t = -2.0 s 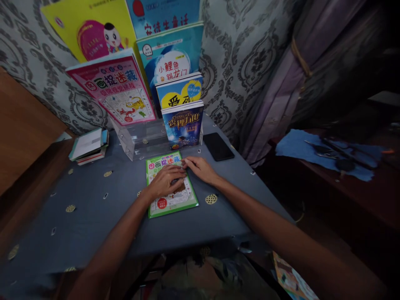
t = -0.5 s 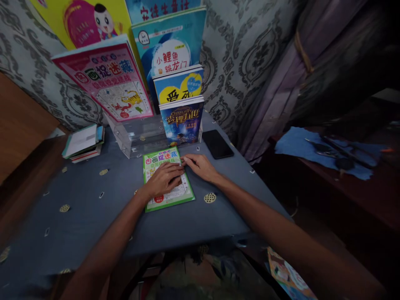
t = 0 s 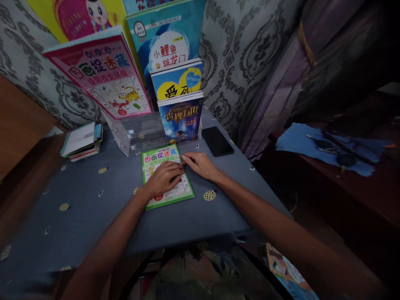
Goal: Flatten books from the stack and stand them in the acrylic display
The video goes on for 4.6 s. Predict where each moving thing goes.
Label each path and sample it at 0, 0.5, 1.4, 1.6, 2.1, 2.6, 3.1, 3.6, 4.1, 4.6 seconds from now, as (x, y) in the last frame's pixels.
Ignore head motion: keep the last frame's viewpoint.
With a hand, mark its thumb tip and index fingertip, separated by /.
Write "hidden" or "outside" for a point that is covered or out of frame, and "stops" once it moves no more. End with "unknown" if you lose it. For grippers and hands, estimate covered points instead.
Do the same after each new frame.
left hand: (182, 176)/(187, 174) (182, 180)/(188, 175) (185, 183)/(191, 180) (186, 186)/(192, 182) (187, 186)/(192, 184) (188, 192)/(192, 190) (188, 196)/(193, 194) (189, 203)/(195, 197) (190, 212)/(197, 202) (188, 213)/(193, 203)
right hand: (182, 157)/(182, 165) (182, 157)/(183, 166) (182, 161)/(184, 171) (182, 161)/(184, 171) (182, 163)/(184, 173) (182, 168)/(186, 177) (183, 172)/(187, 181) (185, 179)/(186, 187) (191, 192)/(188, 197) (194, 198)/(187, 199)

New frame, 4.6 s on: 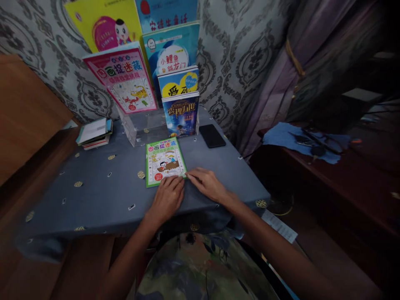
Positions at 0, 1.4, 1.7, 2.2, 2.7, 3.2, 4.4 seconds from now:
left hand: (184, 188)/(188, 181) (155, 190)/(160, 188) (154, 183)/(157, 181) (154, 166)/(153, 158) (155, 155)/(154, 148) (153, 150)/(150, 145) (145, 146)/(145, 147)
right hand: (189, 176)/(184, 178) (163, 185)/(160, 188) (173, 167)/(168, 166) (174, 160)/(170, 155) (171, 160)/(168, 153) (172, 161)/(168, 153) (172, 153)/(172, 153)

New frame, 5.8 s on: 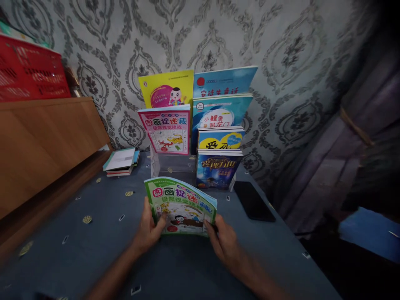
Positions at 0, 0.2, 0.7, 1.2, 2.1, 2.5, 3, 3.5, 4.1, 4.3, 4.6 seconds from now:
green picture book: (181, 212) (181, 211) (183, 217) (177, 205) (171, 176) (171, 176) (169, 172) (164, 171) (160, 148) (160, 134) (164, 128)
left hand: (164, 210)/(151, 191) (165, 211)/(157, 195) (164, 221)/(156, 205) (163, 211)/(156, 203) (162, 184)/(157, 180) (163, 188)/(159, 183) (161, 184)/(158, 181) (158, 179)/(155, 174) (150, 153)/(147, 150) (149, 143)/(146, 140) (152, 138)/(148, 131)
right hand: (205, 222)/(201, 222) (206, 223)/(198, 213) (206, 232)/(200, 219) (199, 213)/(193, 200) (189, 186)/(184, 176) (191, 189)/(184, 176) (189, 184)/(183, 172) (191, 178)/(184, 169) (190, 152)/(182, 141) (190, 140)/(182, 133) (191, 135)/(186, 137)

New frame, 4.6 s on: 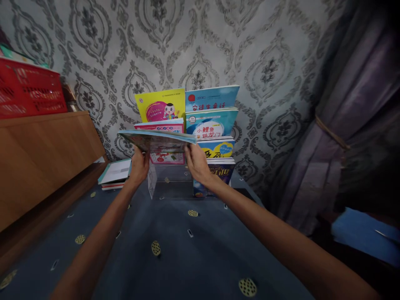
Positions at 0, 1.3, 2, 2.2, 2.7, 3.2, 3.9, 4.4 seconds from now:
left hand: (148, 150)/(144, 144) (149, 145)/(145, 140) (146, 135)/(149, 139) (146, 136)/(148, 139) (145, 135)/(146, 134) (146, 132)/(147, 136) (147, 133)/(145, 129) (145, 134)/(143, 131)
right hand: (185, 147)/(180, 148) (184, 130)/(180, 106) (185, 138)/(174, 118) (184, 141)/(172, 126) (181, 140)/(173, 130) (180, 138)/(172, 131) stops

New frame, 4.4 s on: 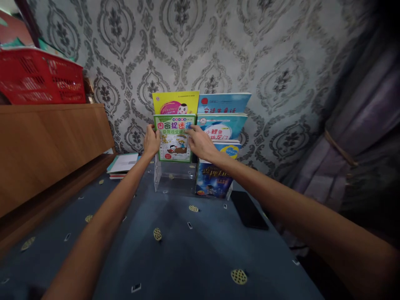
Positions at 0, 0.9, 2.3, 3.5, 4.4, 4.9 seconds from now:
thin white booklet: (124, 163) (124, 163) (126, 166) (135, 199) (160, 224) (196, 222)
left hand: (157, 130)/(156, 127) (153, 141)/(152, 135) (129, 175)/(133, 167) (135, 186)/(134, 181) (156, 207)/(147, 205) (175, 218)/(170, 217)
right hand: (190, 138)/(183, 132) (189, 150)/(181, 144) (187, 219)/(179, 218) (187, 220)/(178, 219) (190, 220)/(179, 218) (186, 227)/(176, 227)

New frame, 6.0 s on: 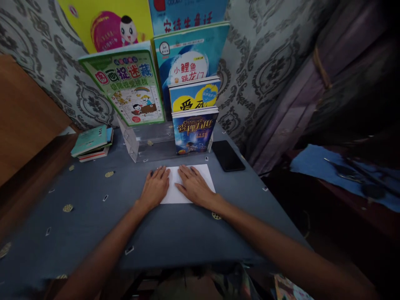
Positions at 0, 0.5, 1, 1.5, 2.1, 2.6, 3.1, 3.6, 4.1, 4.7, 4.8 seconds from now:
thin white booklet: (181, 183) (181, 183) (181, 184) (177, 190) (173, 194) stops
left hand: (167, 179)/(171, 171) (167, 179)/(170, 171) (165, 179)/(167, 171) (159, 173)/(165, 167) (177, 176)/(179, 171) (170, 176)/(172, 173) (159, 176)/(159, 175) (156, 200)/(160, 191) (161, 235)/(166, 224) (194, 232)/(199, 215) (195, 233)/(199, 211)
right hand: (175, 184)/(174, 171) (188, 180)/(185, 170) (196, 175)/(193, 171) (194, 179)/(191, 178) (186, 179)/(181, 179) (179, 175)/(174, 166) unknown

